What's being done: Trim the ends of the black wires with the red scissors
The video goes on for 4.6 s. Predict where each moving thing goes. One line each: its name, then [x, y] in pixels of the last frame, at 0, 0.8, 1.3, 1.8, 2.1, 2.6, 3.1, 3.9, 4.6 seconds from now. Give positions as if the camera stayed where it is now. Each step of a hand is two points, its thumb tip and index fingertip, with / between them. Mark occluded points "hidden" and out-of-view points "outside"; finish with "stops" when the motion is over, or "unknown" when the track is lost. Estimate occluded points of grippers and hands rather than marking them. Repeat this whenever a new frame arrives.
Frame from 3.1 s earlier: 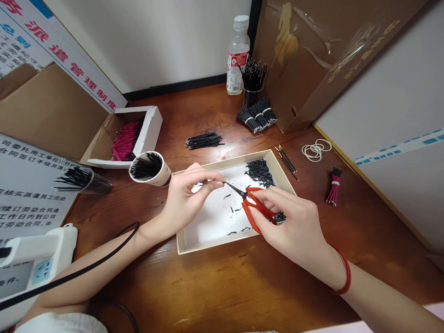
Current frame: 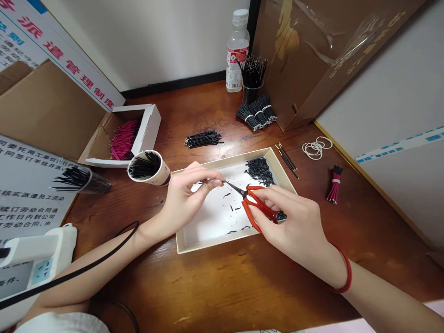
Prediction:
red-handled scissors: [251, 201] [252, 185] [256, 183] [258, 181] [256, 178] [255, 190] [247, 194] stops
short black wire: [210, 180] [205, 172] [206, 173] [217, 181] [218, 184] [212, 180] [211, 178] stops
left hand: [221, 179]/[226, 186] [218, 173]/[220, 172] [218, 174]/[221, 173] [226, 181]/[226, 183] [225, 183]/[223, 186] [223, 180]/[223, 182] stops
right hand: [253, 200]/[249, 201] [252, 188]/[258, 193] [259, 183]/[272, 194] [249, 180]/[242, 186] [251, 172]/[238, 180] [251, 191]/[251, 185] [247, 194]/[246, 191] stops

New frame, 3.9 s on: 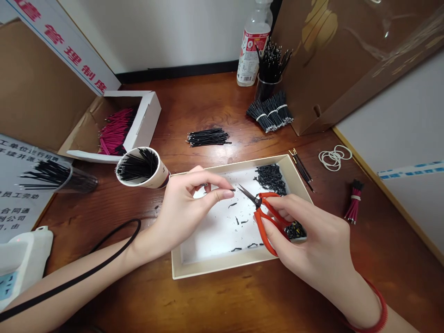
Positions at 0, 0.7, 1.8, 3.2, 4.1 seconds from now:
red-handled scissors: [265, 212] [262, 214] [263, 214] [281, 197] [278, 194]
short black wire: [219, 189] [218, 189] [218, 189] [224, 196] [220, 199]
left hand: [232, 190]/[233, 194] [231, 189]/[233, 195] [231, 191]/[234, 195] [237, 195]/[234, 201] [237, 197]/[230, 201]
right hand: [267, 212]/[264, 210] [264, 213]/[260, 211] [264, 214]/[262, 213] [283, 186]/[265, 195] [279, 185]/[260, 197]

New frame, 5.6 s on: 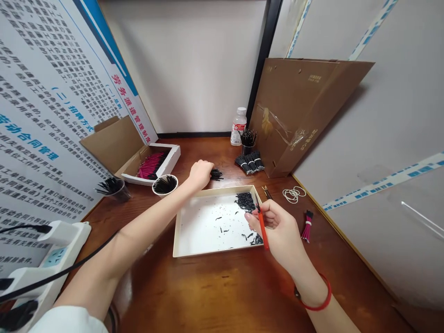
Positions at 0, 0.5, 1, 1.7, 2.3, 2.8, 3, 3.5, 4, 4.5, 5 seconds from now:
red-handled scissors: [261, 218] [244, 223] [239, 214] [234, 187] [232, 190] [236, 213] stops
short black wire: hidden hidden [159, 153] [212, 198] [211, 190] [209, 192] stops
left hand: [215, 173]/[213, 173] [169, 183]/[171, 180] [159, 152]/[162, 154] [221, 201]/[218, 207] [224, 201]/[214, 197] [216, 193]/[218, 193] stops
right hand: [242, 215]/[259, 221] [228, 226]/[245, 228] [224, 212]/[238, 216] [213, 198]/[226, 192] [213, 191]/[228, 194] [234, 214]/[233, 213] stops

